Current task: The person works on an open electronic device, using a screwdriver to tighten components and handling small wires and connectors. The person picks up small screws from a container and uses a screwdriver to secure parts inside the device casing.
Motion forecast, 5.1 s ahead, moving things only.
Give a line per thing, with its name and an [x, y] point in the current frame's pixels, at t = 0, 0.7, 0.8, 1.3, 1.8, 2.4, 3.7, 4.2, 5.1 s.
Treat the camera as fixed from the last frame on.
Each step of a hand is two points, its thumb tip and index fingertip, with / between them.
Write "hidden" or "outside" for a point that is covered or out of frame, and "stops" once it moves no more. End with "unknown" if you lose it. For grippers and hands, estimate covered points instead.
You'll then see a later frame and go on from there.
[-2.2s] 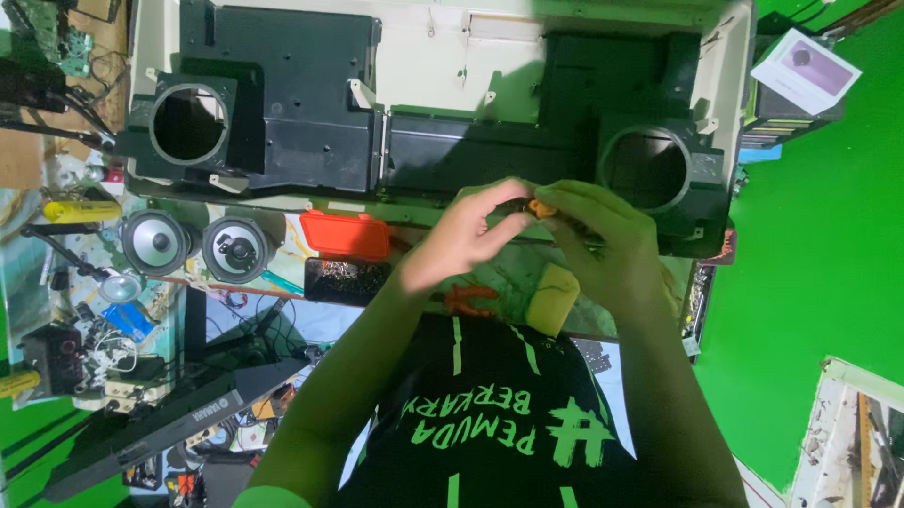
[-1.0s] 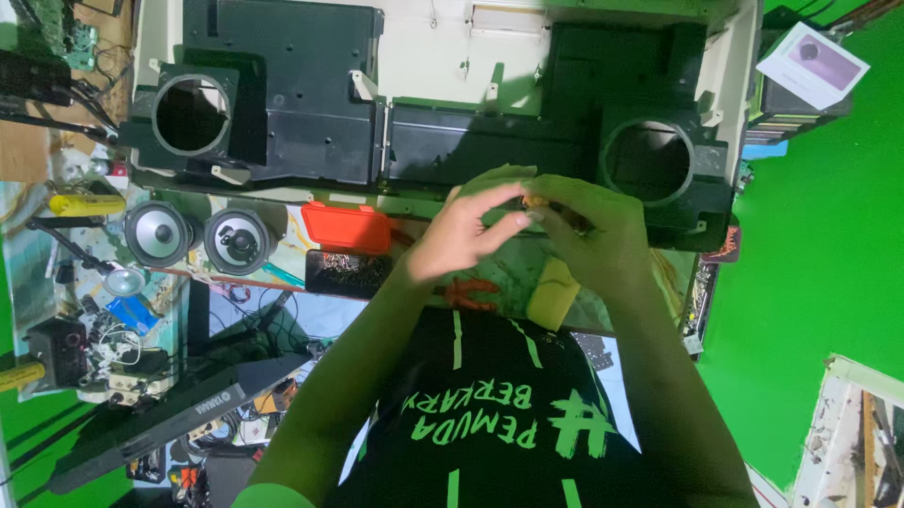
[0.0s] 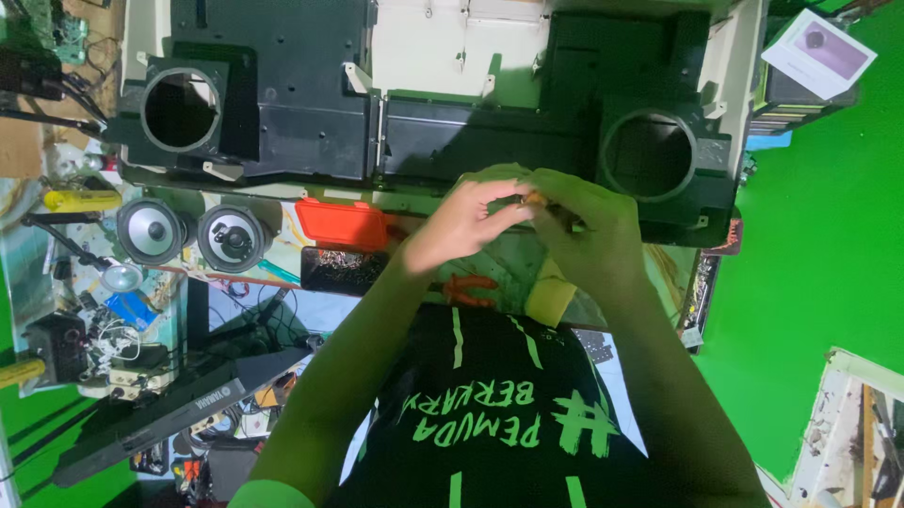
left hand: [535, 212]/[545, 194] [531, 213]/[540, 187] [530, 212]/[544, 194] [532, 220]/[537, 190] [527, 207]/[547, 193] [524, 208]/[529, 204] [524, 212]/[532, 189] [530, 204]/[545, 192] [524, 204]/[535, 190]

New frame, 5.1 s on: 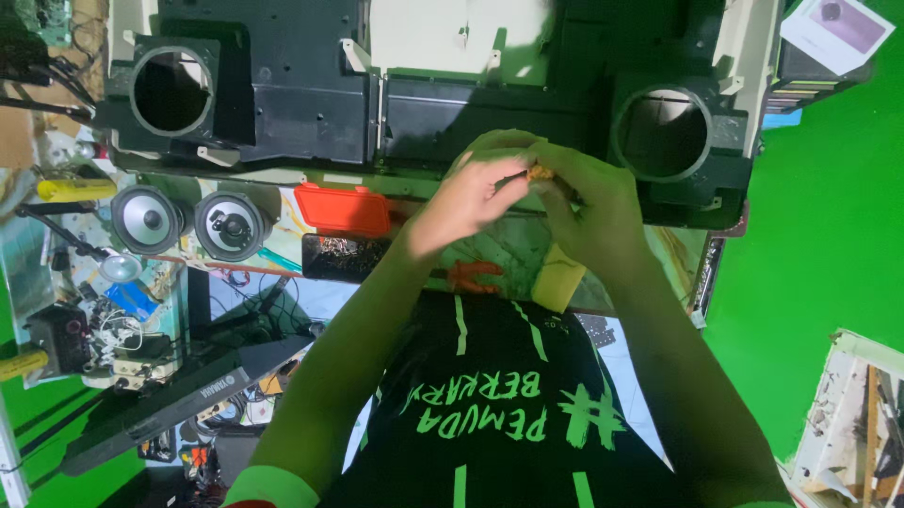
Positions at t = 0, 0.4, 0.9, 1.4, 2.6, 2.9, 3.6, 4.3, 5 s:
orange and black screwdriver: [541, 174] [547, 171] [538, 174] [533, 177] [531, 190] [524, 194] [426, 158] [404, 239] [282, 277]
left hand: [526, 184]/[537, 170] [525, 183]/[524, 180] [527, 181]/[540, 168] [522, 184]/[534, 167] [515, 194]/[515, 193] [513, 198]/[517, 194] [436, 160]/[445, 151] [375, 224]/[385, 217] [298, 275]/[307, 292]
right hand: [543, 180]/[535, 145] [539, 176]/[546, 140] [553, 184]/[540, 146] [543, 197]/[522, 149] [526, 204]/[522, 172] [512, 210]/[514, 179] [527, 204]/[523, 183] [504, 271]/[506, 257] [392, 322]/[402, 315]

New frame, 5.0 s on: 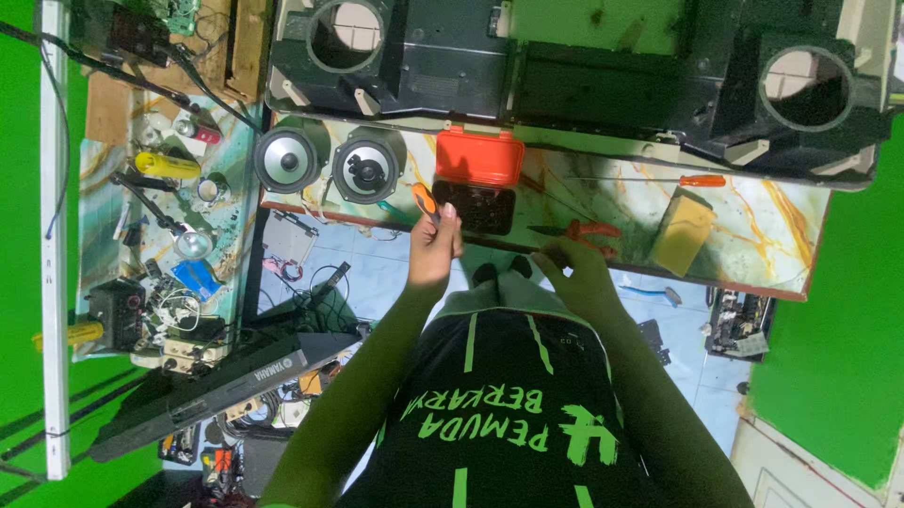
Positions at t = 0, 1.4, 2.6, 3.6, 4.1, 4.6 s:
orange and black screwdriver: [431, 210] [452, 204] [468, 205] [462, 211] [477, 199] [571, 177]
small metal screw: hidden hidden hidden [482, 205] [512, 208] [584, 184]
left hand: [447, 209]/[451, 228] [445, 211]/[455, 182] [463, 210]/[466, 190] [451, 212]/[463, 182] [497, 201]/[504, 195] [595, 183]/[591, 160]
right hand: [536, 259]/[541, 256] [487, 213]/[476, 194] [499, 203]/[495, 197] [487, 212]/[481, 202] [514, 215]/[513, 205] [606, 183]/[605, 169]

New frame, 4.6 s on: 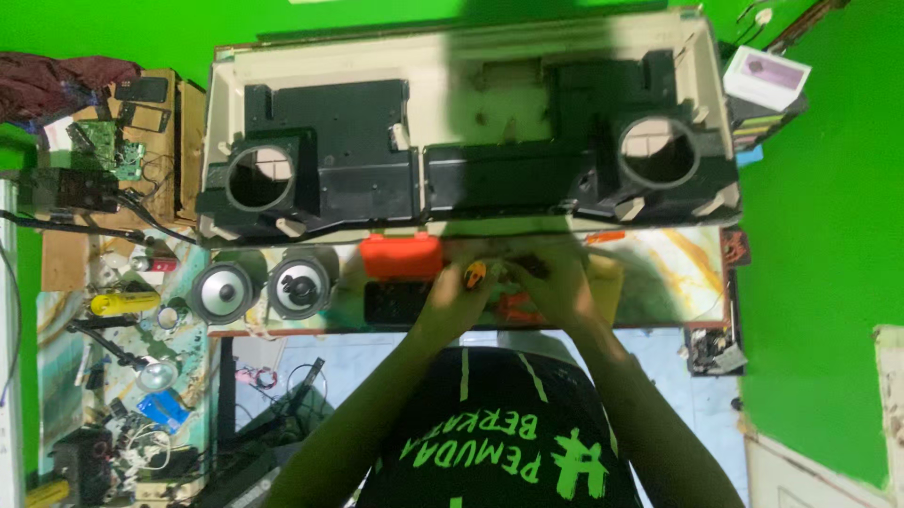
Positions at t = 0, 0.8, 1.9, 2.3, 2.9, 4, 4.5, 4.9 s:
orange and black screwdriver: [475, 274] [537, 231] [541, 202] [555, 203] [558, 211] stops
small metal screw: [497, 269] [591, 216] hidden hidden hidden hidden hidden hidden
left hand: [495, 276]/[490, 255] [551, 230]/[548, 241] [539, 213]/[541, 202] [551, 214]/[556, 219] [550, 222]/[557, 219] [546, 225]/[547, 229] stops
right hand: [511, 269]/[509, 255] [596, 220]/[592, 212] [576, 216]/[573, 214] [577, 219]/[570, 213] [574, 228]/[572, 225] [567, 227]/[569, 216] [569, 227]/[568, 221] [567, 230]/[572, 226]

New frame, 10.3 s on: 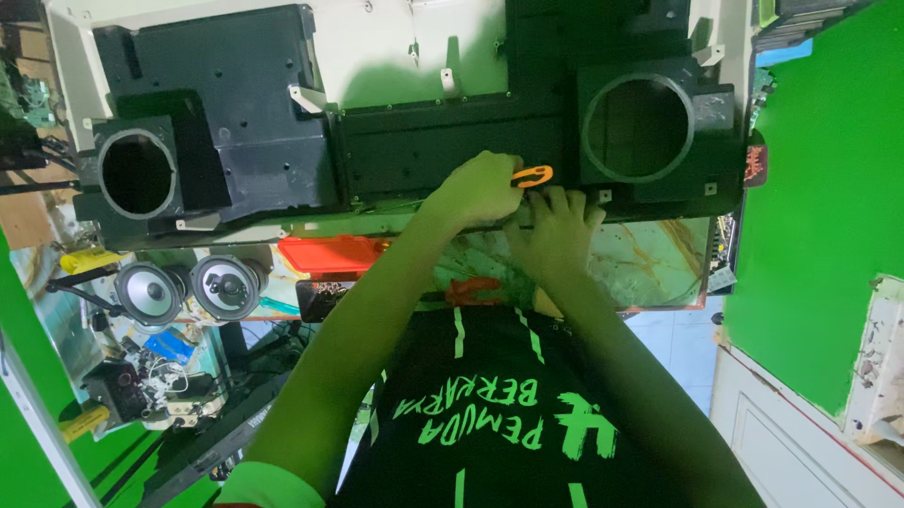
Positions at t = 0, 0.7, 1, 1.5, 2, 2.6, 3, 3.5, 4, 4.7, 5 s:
orange and black screwdriver: [523, 178] [526, 187] [518, 171] [536, 159] [538, 110] [435, 163] [463, 157] [498, 158] [489, 160] stops
left hand: [512, 189]/[520, 177] [522, 197]/[525, 181] [520, 198]/[519, 152] [520, 192]/[509, 163] [513, 141]/[520, 112] [464, 150]/[475, 137] [505, 185]/[515, 175] [523, 184]/[526, 173] [520, 188]/[522, 179] [525, 187]/[527, 176] [517, 183]/[519, 172]

